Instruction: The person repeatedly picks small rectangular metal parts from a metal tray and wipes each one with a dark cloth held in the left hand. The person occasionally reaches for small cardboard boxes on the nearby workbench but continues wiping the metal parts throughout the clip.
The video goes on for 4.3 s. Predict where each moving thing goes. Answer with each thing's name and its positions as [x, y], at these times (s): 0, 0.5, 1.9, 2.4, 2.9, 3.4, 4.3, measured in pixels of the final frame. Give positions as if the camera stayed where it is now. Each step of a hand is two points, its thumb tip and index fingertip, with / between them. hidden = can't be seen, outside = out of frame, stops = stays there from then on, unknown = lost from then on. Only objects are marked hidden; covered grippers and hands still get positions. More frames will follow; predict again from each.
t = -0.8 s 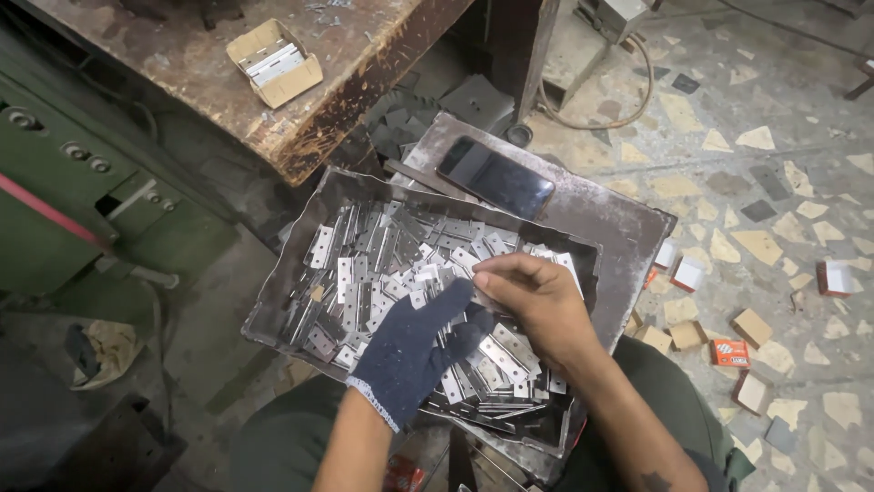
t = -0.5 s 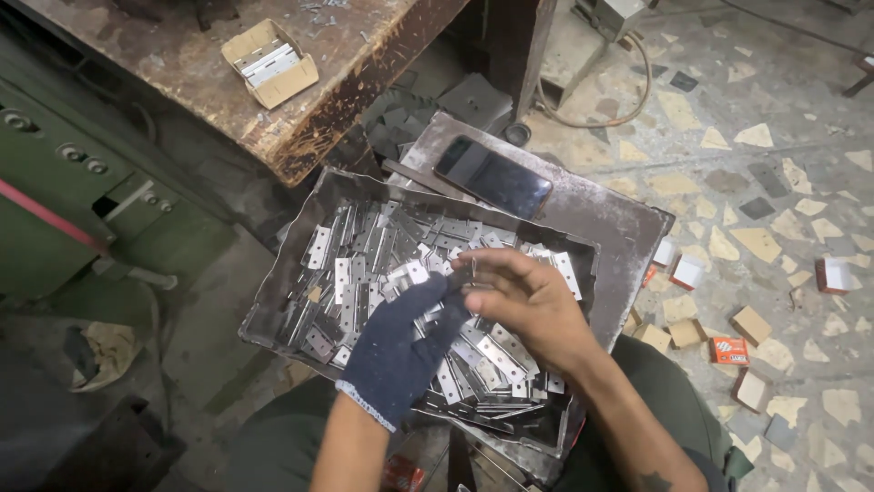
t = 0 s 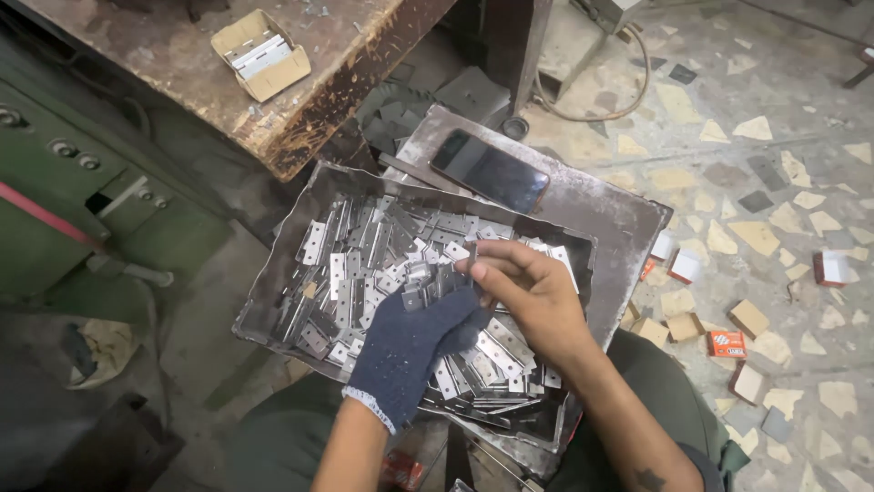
small steel hinge: [474, 265] [486, 263] [470, 272] [478, 272] [468, 280] [487, 266] [461, 285]
left hand: [466, 290]/[474, 280] [436, 308]/[454, 294] [439, 297]/[451, 291] [442, 285]/[448, 273] [461, 300]/[473, 287] [449, 316]/[461, 293] [448, 303]/[462, 293]
right hand: [482, 272]/[472, 252] [495, 264]/[487, 231] [487, 262]/[464, 272] [484, 269]/[473, 248] [472, 288]/[466, 280] [500, 254]/[487, 258] [471, 286]/[462, 279]

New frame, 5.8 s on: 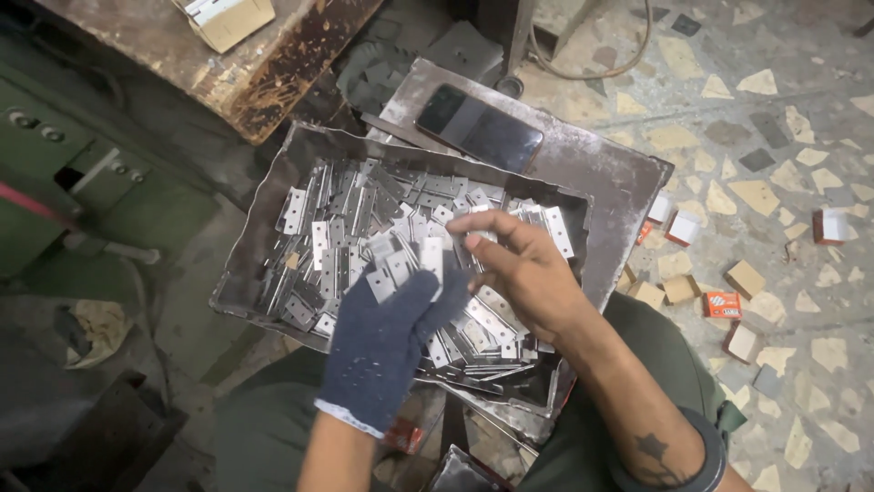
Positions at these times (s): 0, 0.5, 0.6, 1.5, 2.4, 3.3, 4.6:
bunch of metal hinges: [400, 269] [399, 273] [401, 275] [397, 272] [392, 268] [382, 267] [399, 271]
small steel hinge: [457, 250] [439, 255] [439, 257] [476, 237] [442, 250] [430, 267] [445, 262]
left hand: [425, 275]/[435, 249] [438, 277]/[448, 263] [442, 280]/[449, 269] [407, 292]/[422, 265] [425, 284]/[432, 265] [409, 275]/[421, 258] [432, 277]/[440, 261]
right hand: [468, 241]/[452, 231] [449, 264]/[442, 252] [448, 266]/[442, 256] [482, 220]/[473, 205] [443, 265]/[435, 260] [451, 254]/[441, 255] [446, 258]/[430, 259]

